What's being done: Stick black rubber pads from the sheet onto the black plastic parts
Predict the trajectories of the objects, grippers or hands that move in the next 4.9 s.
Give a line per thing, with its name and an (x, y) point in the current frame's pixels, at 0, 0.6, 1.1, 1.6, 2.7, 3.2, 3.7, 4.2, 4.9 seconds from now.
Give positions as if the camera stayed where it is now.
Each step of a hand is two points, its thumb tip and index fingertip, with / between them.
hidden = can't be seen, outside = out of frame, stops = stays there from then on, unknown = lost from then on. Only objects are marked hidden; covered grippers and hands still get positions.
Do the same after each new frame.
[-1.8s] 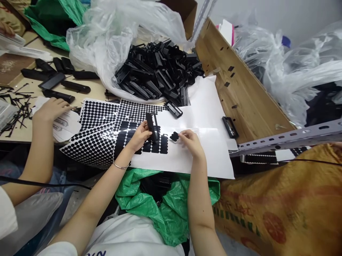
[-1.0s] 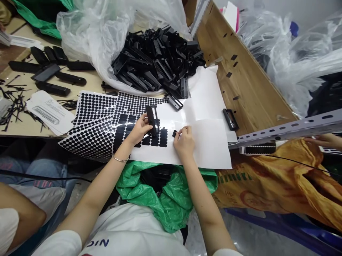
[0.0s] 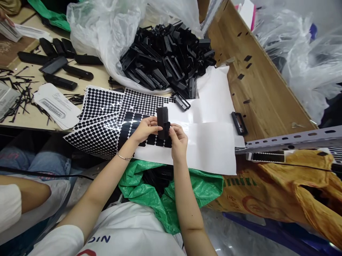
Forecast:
oblong black rubber pad: (168, 126) (165, 128) (165, 128) (164, 128) (171, 133) (165, 130) stops

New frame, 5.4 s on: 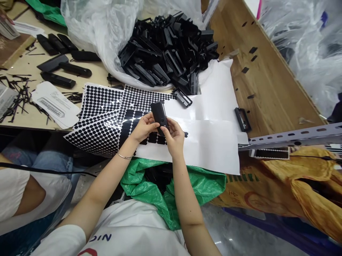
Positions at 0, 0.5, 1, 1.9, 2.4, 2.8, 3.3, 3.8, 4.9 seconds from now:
black plastic part: (160, 118) (165, 179) (165, 179) hidden hidden hidden hidden hidden hidden
green woven sack: (169, 190) (169, 190) (172, 187) (176, 204) (174, 200) (175, 194) (171, 194) (170, 194) (173, 189)
white sheet of oblong black pads: (177, 142) (177, 142) (177, 142) (177, 142) (177, 142) (177, 142) (177, 142) (177, 142) (177, 129)
left hand: (161, 123)/(159, 118) (169, 121)/(169, 114) (142, 175)/(139, 161) (136, 161)/(136, 161) (139, 180)/(141, 180) (149, 196)/(148, 194) (149, 190)/(148, 189) (145, 165)/(145, 166) (166, 191)/(175, 175)
right hand: (162, 125)/(165, 117) (177, 184)/(171, 173) (176, 212)/(170, 191) (180, 214)/(180, 214) unknown

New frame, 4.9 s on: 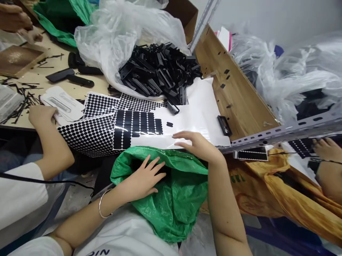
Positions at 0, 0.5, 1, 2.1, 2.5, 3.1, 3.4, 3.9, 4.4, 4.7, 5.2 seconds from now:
black plastic part: (172, 107) (170, 108) (150, 135) (154, 127) stops
oblong black rubber pad: (170, 123) (170, 123) (170, 123) (158, 119) (156, 120) (156, 121) (155, 121) (155, 121) (155, 121) hidden hidden
left hand: (159, 190)/(167, 174) (154, 143)/(155, 131) (152, 132)/(150, 127) (157, 129)/(156, 123) (156, 129)/(156, 123) (157, 129)/(156, 123) (157, 129)/(156, 123) (156, 130)/(156, 123) stops
right hand: (175, 143)/(171, 136) (172, 114)/(170, 111) (172, 124)/(168, 123) (157, 119)/(158, 122) (156, 118)/(157, 122) (157, 118)/(156, 122) (156, 118)/(156, 122) (157, 119)/(156, 122) (157, 120)/(158, 123) (158, 120)/(162, 113) (154, 117)/(152, 116)

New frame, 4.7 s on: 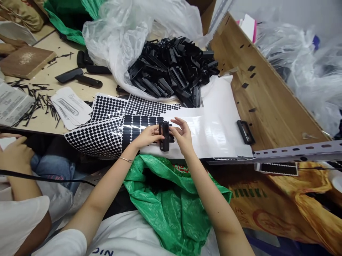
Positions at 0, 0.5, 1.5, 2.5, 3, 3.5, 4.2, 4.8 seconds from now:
black plastic part: (164, 136) (164, 138) (166, 138) (164, 133) (164, 134) (166, 136) (202, 174) hidden
green woven sack: (172, 203) (172, 203) (172, 203) (172, 203) (172, 203) (172, 203) (174, 196) (177, 196)
left hand: (167, 138)/(168, 130) (167, 139)/(167, 132) (168, 139)/(165, 135) (167, 135)/(166, 129) (167, 136)/(165, 130) (167, 138)/(166, 132) (172, 182)/(180, 168) (170, 152)/(173, 150)
right hand: (170, 126)/(173, 118) (165, 123)/(162, 121) (169, 109)/(170, 109) (169, 131)/(169, 134) (168, 133)/(168, 136) (165, 134)/(172, 128) (199, 176)/(196, 168) (170, 188)/(166, 172)

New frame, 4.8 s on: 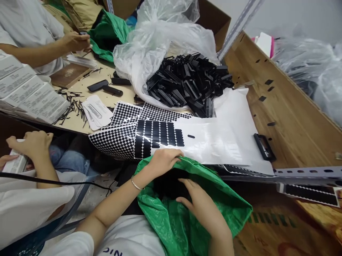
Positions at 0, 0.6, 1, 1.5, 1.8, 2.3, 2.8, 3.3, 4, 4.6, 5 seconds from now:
black plastic part: hidden hidden hidden hidden (166, 126) (167, 133) (168, 134) stops
oblong black rubber pad: (191, 137) (191, 136) (191, 137) (198, 138) (204, 132) (177, 143) (171, 143) (171, 143) (170, 142) (169, 141) hidden
left hand: (179, 159)/(183, 158) (174, 154)/(178, 154) (168, 101)/(171, 99) (168, 90)/(171, 90) (162, 112)/(169, 119) (167, 124)/(173, 127) (167, 126)/(172, 129) (168, 126)/(173, 129) (167, 126)/(172, 129) (167, 126)/(172, 129) (169, 129)/(174, 128)
right hand: (178, 196)/(174, 179) (190, 137)/(186, 136) (191, 137)/(188, 137) (196, 137)/(193, 137) (196, 135)/(202, 132) (180, 142)/(177, 142) (172, 141)/(171, 143) (173, 141)/(171, 143) (171, 141)/(170, 143) (170, 141)/(169, 144) (170, 142)/(170, 147)

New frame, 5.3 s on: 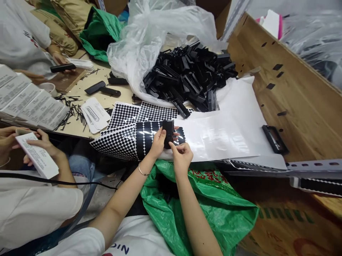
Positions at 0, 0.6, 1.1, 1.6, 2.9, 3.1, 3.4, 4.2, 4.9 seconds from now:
black plastic part: (168, 134) (173, 135) (166, 132) (162, 132) (171, 130) (170, 130) (170, 130) (173, 132) (176, 134)
left hand: (167, 129)/(175, 127) (170, 130)/(178, 128) (167, 127)/(168, 124) (158, 125)/(160, 123) (171, 128)/(169, 125) (171, 128)/(169, 125) (171, 127)/(170, 125) (174, 131)/(174, 128) (176, 132)/(176, 129)
right hand: (171, 141)/(176, 149) (167, 145)/(173, 136) (180, 135)/(182, 125) (164, 117)/(164, 117) (176, 127)/(175, 130) (176, 128)/(174, 130) (174, 128)/(174, 130) (176, 132)/(177, 125) (186, 130)/(177, 129)

